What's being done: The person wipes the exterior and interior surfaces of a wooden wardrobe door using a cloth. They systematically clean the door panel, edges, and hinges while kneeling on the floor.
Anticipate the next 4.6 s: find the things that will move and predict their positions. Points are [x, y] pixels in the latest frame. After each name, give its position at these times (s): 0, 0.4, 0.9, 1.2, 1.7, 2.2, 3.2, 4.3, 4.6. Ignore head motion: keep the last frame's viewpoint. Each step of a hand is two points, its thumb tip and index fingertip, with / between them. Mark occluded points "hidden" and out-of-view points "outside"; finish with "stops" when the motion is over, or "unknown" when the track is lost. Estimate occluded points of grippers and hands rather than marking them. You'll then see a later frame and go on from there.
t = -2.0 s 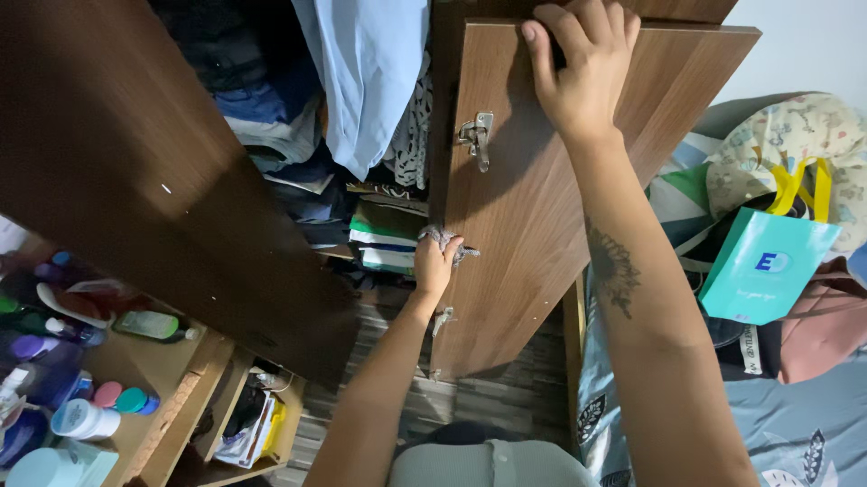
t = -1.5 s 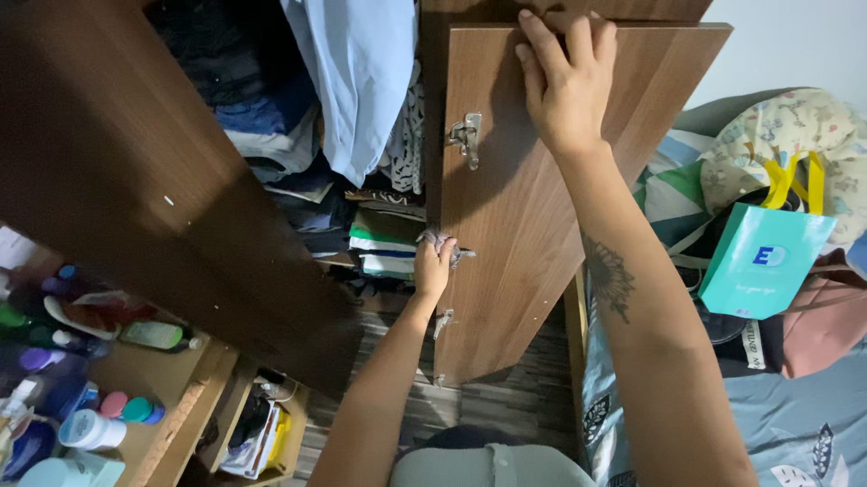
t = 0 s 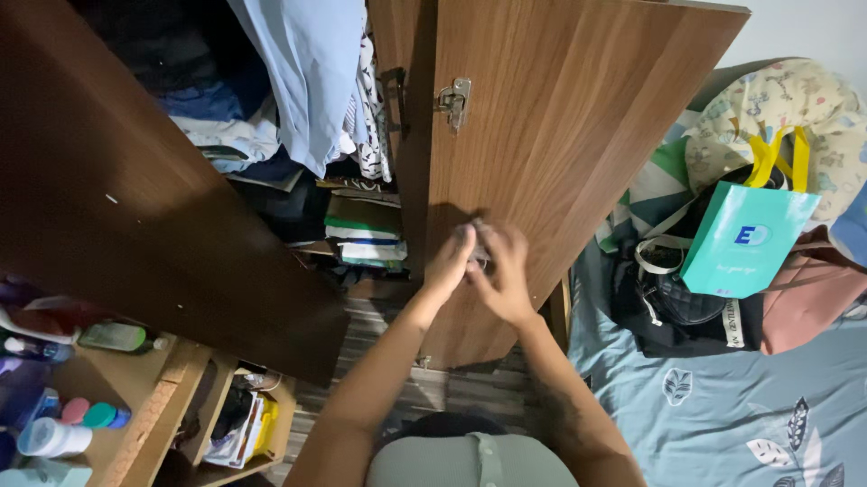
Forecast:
small grey cloth: [478, 246] [537, 159] [461, 249] [461, 261] [482, 210] [456, 268] [543, 171] [606, 204] [605, 190]
left hand: [467, 232]/[472, 238] [437, 180]/[429, 168] [454, 150]/[431, 135] [455, 150]/[434, 136] [455, 147]/[437, 134] [455, 152]/[430, 136] [450, 152]/[430, 138] [444, 151]/[421, 137] [441, 150]/[421, 136]
right hand: [478, 262]/[495, 230] [562, 182]/[556, 140] [467, 258]/[452, 241] [467, 270]/[456, 256] [457, 232]/[445, 215] [444, 289]/[427, 273] [550, 196]/[534, 171] [567, 212]/[617, 189] [579, 208]/[606, 177]

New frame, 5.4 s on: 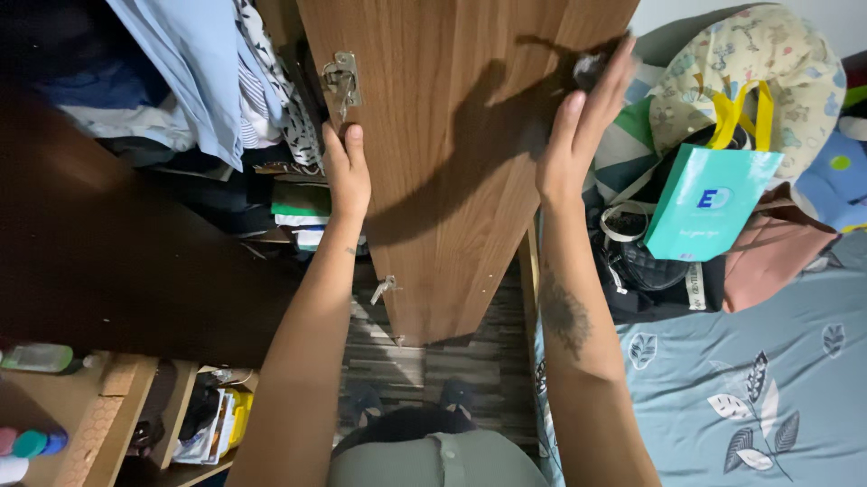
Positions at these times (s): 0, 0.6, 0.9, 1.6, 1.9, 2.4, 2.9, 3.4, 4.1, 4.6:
small grey cloth: [592, 70] [499, 261] [477, 285] [623, 98] [514, 131] [483, 232] [550, 105] [458, 226] [431, 183] [486, 102]
left hand: [354, 130]/[337, 113] [355, 129]/[344, 117] [364, 130]/[342, 117] [370, 127]/[349, 115] [369, 129]/[348, 120] [366, 135]/[353, 125] [367, 133]/[347, 121] [370, 136]/[348, 123] stops
right hand: [577, 95]/[625, 53] [489, 254]/[518, 238] [491, 262]/[492, 253] [642, 140]/[664, 113] [521, 162]/[523, 132] [480, 239]/[487, 226] [544, 119]/[554, 93] [459, 256]/[448, 226] [415, 213]/[420, 178] [477, 147]/[474, 105]

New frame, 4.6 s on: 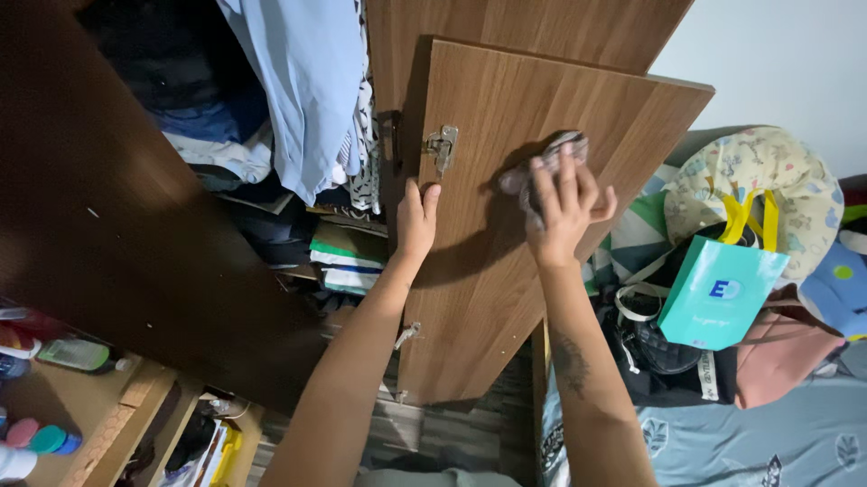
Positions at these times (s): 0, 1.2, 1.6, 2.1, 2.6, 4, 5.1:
small grey cloth: [545, 168] [526, 79] [502, 99] [584, 211] [530, 282] [509, 224] [467, 209]
left hand: [437, 189]/[416, 179] [434, 189]/[419, 182] [438, 193]/[419, 183] [434, 196]/[420, 186] [433, 193]/[422, 186] [490, 251]/[511, 233] [482, 233]/[476, 206]
right hand: [532, 204]/[536, 169] [515, 119]/[530, 62] [520, 133]/[496, 79] [569, 225]/[597, 193] [505, 300]/[537, 268] [523, 262]/[545, 227] [589, 220]/[613, 214]

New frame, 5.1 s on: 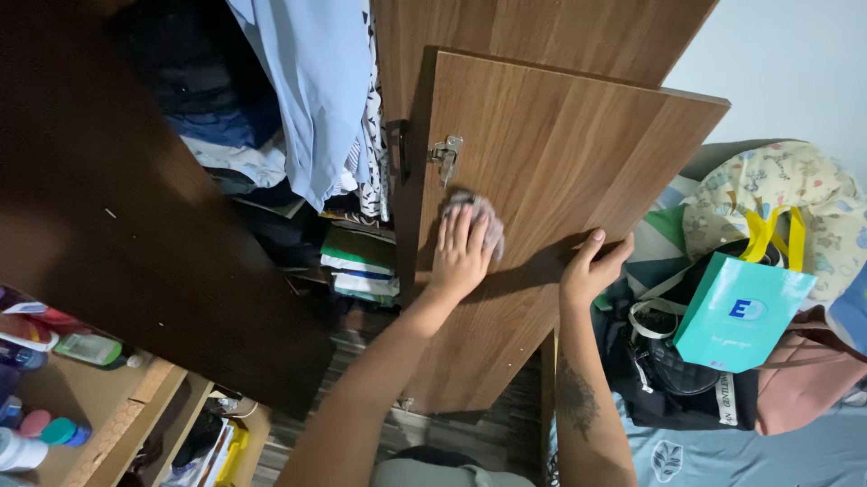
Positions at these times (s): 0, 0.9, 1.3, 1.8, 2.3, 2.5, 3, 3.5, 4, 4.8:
small grey cloth: [474, 219] [502, 200] [464, 252] [437, 222] [423, 288] [422, 302] [394, 328] [402, 340] [416, 337] [384, 352]
left hand: [490, 243]/[483, 216] [524, 224]/[519, 199] [500, 267]/[460, 237] [455, 225]/[413, 211] [435, 288]/[421, 275] [432, 303]/[431, 302] [403, 325]/[407, 327] [408, 340]/[406, 336] [426, 341]/[415, 342] [400, 345]/[397, 333]
right hand: [599, 231]/[624, 225] [599, 233]/[624, 226] [593, 235]/[623, 228] [596, 242]/[627, 238] [599, 245]/[634, 244] [602, 248]/[633, 240] [610, 244]/[641, 235] [604, 243]/[634, 229] [614, 243]/[650, 236] [613, 245]/[650, 237]

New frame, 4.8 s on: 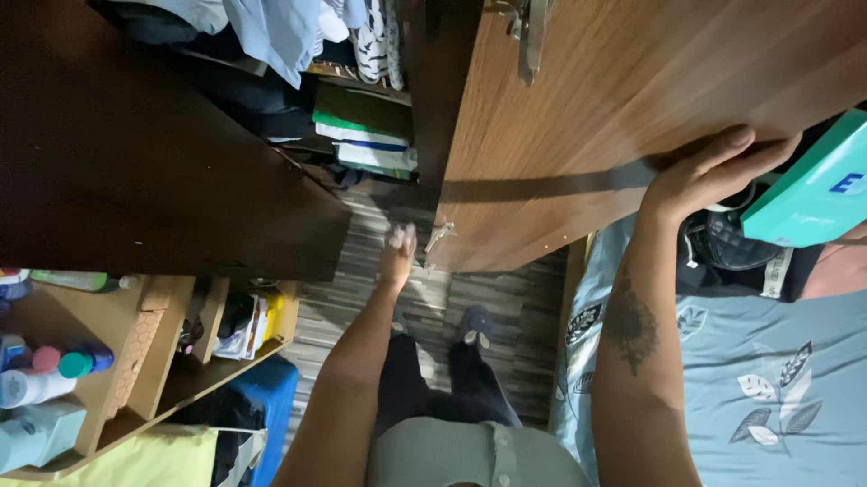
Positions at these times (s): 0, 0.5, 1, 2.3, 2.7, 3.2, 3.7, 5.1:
small grey cloth: [400, 237] [431, 228] [444, 190] [507, 136] [512, 170] [497, 192] [506, 197] [474, 215]
left hand: [417, 229]/[413, 215] [441, 234]/[429, 240] [446, 188]/[446, 191] [537, 161]/[528, 133] [529, 190]/[524, 176] [519, 216]/[510, 202] [526, 215]/[518, 199] [480, 228]/[482, 224]
right hand: [743, 135]/[805, 122] [739, 133]/[796, 118] [731, 134]/[784, 120] [716, 123]/[774, 115] [723, 135]/[779, 131] [730, 129]/[784, 119] [641, 188]/[679, 180] [585, 202]/[641, 207]

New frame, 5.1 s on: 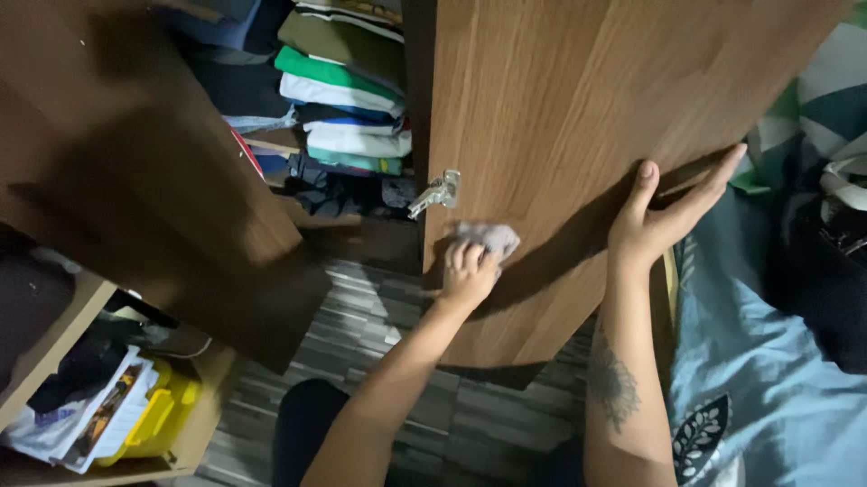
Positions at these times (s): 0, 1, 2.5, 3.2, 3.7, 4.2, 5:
small grey cloth: [486, 239] [472, 234] [439, 207] [468, 178] [467, 165] [462, 210] [475, 168]
left hand: [494, 260]/[497, 249] [497, 264]/[477, 249] [457, 235]/[450, 209] [489, 202]/[463, 175] [492, 184]/[460, 155] [475, 236]/[469, 207] [494, 200]/[479, 168]

